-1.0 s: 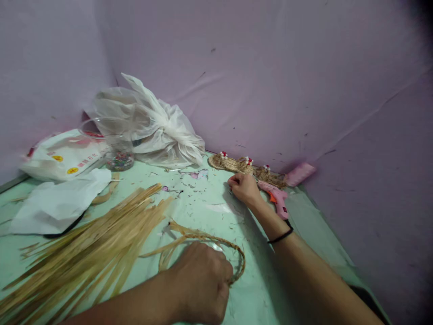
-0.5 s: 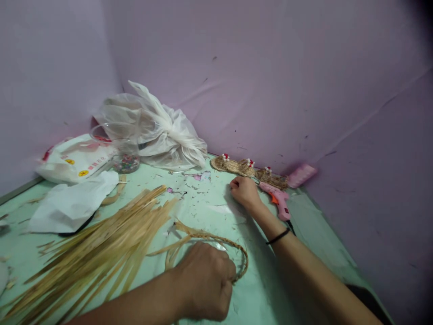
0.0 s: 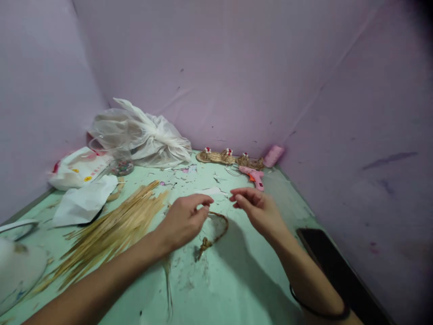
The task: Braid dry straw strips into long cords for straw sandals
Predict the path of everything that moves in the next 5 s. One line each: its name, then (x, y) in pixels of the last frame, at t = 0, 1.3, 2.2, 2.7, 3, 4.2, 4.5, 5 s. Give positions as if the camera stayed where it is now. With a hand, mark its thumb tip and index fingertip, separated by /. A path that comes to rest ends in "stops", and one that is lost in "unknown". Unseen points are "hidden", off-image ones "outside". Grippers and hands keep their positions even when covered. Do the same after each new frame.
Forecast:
braided straw cord with loose ends: (220, 218) (225, 222) (205, 219) (210, 225) (212, 224) (234, 226) (236, 226) (201, 182)
left hand: (207, 206)/(215, 204) (206, 248)/(204, 244) (205, 224)/(204, 215) (211, 236)/(202, 217) (208, 238)/(207, 225) (211, 219)/(223, 222) (227, 260)/(238, 252) (180, 170)/(168, 186)
right hand: (235, 195)/(229, 192) (171, 307)/(146, 313) (220, 220)/(212, 214) (201, 236)/(206, 235) (205, 236)/(210, 234) (242, 206)/(242, 203) (249, 194)/(249, 191) (250, 201)/(245, 209)

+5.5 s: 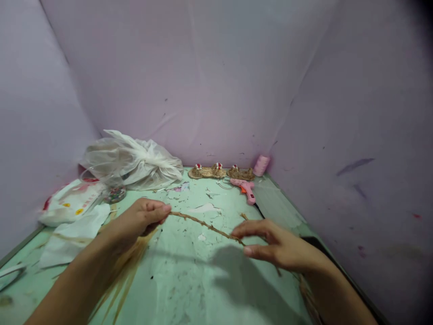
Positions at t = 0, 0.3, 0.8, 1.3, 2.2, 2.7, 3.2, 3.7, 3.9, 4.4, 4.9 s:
braided straw cord with loose ends: (186, 217) (189, 224) (195, 219) (187, 199) (202, 214) (197, 216) (194, 212) (191, 215) (192, 215) (192, 213) (195, 212)
left hand: (173, 206)/(154, 222) (192, 214)/(192, 233) (191, 218)/(182, 233) (170, 198)/(177, 199) (190, 222)/(193, 228) (188, 215)/(195, 207) (188, 217)/(191, 221) (186, 223)/(187, 224) (190, 221)/(190, 221) (196, 217)/(191, 224) (192, 220)/(191, 224)
right hand: (244, 249)/(234, 243) (198, 227)/(190, 228) (205, 207)/(208, 217) (206, 208)/(206, 210) (205, 211)/(203, 214) (197, 224)/(200, 222) (191, 222)/(190, 223) (191, 227)/(189, 227) (196, 218)/(195, 220) (196, 218)/(190, 214) (197, 216)/(201, 212)

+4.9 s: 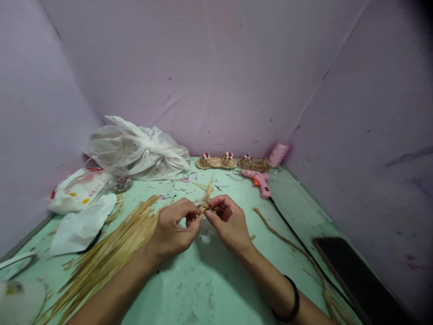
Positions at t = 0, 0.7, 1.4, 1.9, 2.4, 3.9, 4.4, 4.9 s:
braided straw cord with loose ends: (204, 207) (206, 211) (205, 207) (210, 202) (210, 202) (207, 211) (200, 217) (205, 215)
left hand: (200, 216)/(200, 221) (197, 222)/(201, 221) (198, 207)/(194, 206) (201, 208)/(201, 214) (196, 207)/(192, 217) (198, 215)/(207, 214) (193, 216)/(196, 217) (202, 212)/(198, 218)
right hand: (206, 212)/(211, 207) (211, 217)/(210, 213) (205, 216)/(207, 211) (215, 200)/(214, 198) (213, 203)/(214, 203) (204, 211)/(204, 212) (199, 221)/(196, 220) (204, 213)/(206, 209)

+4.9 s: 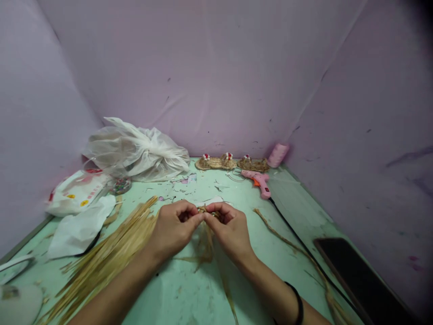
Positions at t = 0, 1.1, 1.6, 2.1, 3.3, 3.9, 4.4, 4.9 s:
braided straw cord with loose ends: (205, 217) (195, 206) (209, 197) hidden (212, 196) (214, 188) (217, 189) (218, 189)
left hand: (202, 213)/(197, 220) (204, 204)/(201, 214) (217, 184)/(210, 186) unknown
right hand: (203, 214)/(206, 210) (201, 218)/(194, 219) (239, 192)/(234, 195) (233, 194)/(229, 198) (213, 187)/(215, 187) (217, 187)/(216, 189) (220, 187)/(221, 190) (221, 192)/(220, 196)

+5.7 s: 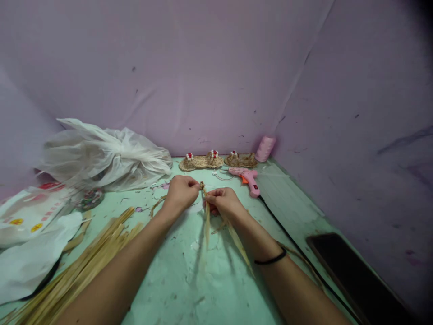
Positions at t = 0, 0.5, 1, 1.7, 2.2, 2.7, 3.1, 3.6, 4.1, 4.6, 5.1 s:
left hand: (196, 186)/(197, 190) (203, 197)/(202, 203) (203, 198)/(201, 201) (202, 197)/(199, 200) (200, 196)/(196, 199) (202, 197)/(197, 200) (199, 200)/(199, 201) (197, 197)/(196, 201) (211, 211)/(212, 210) (205, 198)/(205, 201) (204, 200)/(200, 202)
right hand: (206, 199)/(204, 202) (205, 199)/(204, 200) (208, 197)/(205, 197) (209, 196)/(207, 199) (200, 199)/(201, 202) (205, 195)/(202, 191) (204, 199)/(202, 200) stops

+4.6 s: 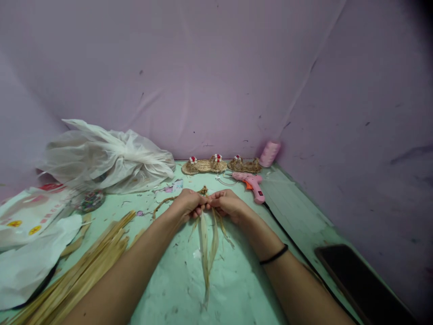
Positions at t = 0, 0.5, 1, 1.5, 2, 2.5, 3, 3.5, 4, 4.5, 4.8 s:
left hand: (209, 204)/(209, 207) (208, 206)/(204, 208) (205, 205)/(201, 205) (206, 204)/(202, 205) (205, 212)/(202, 215) (206, 195)/(209, 195) (208, 208)/(205, 212) (207, 209)/(203, 207) (207, 208)/(199, 206) (203, 209)/(198, 210) (195, 211)/(196, 213)
right hand: (210, 206)/(209, 207) (213, 205)/(209, 204) (206, 211)/(205, 210) (207, 203)/(205, 205) (207, 207)/(208, 208) (210, 197)/(210, 196) (209, 209)/(208, 211) (212, 208)/(212, 210) (213, 205)/(213, 209) (206, 208)/(208, 211) (205, 207)/(205, 212)

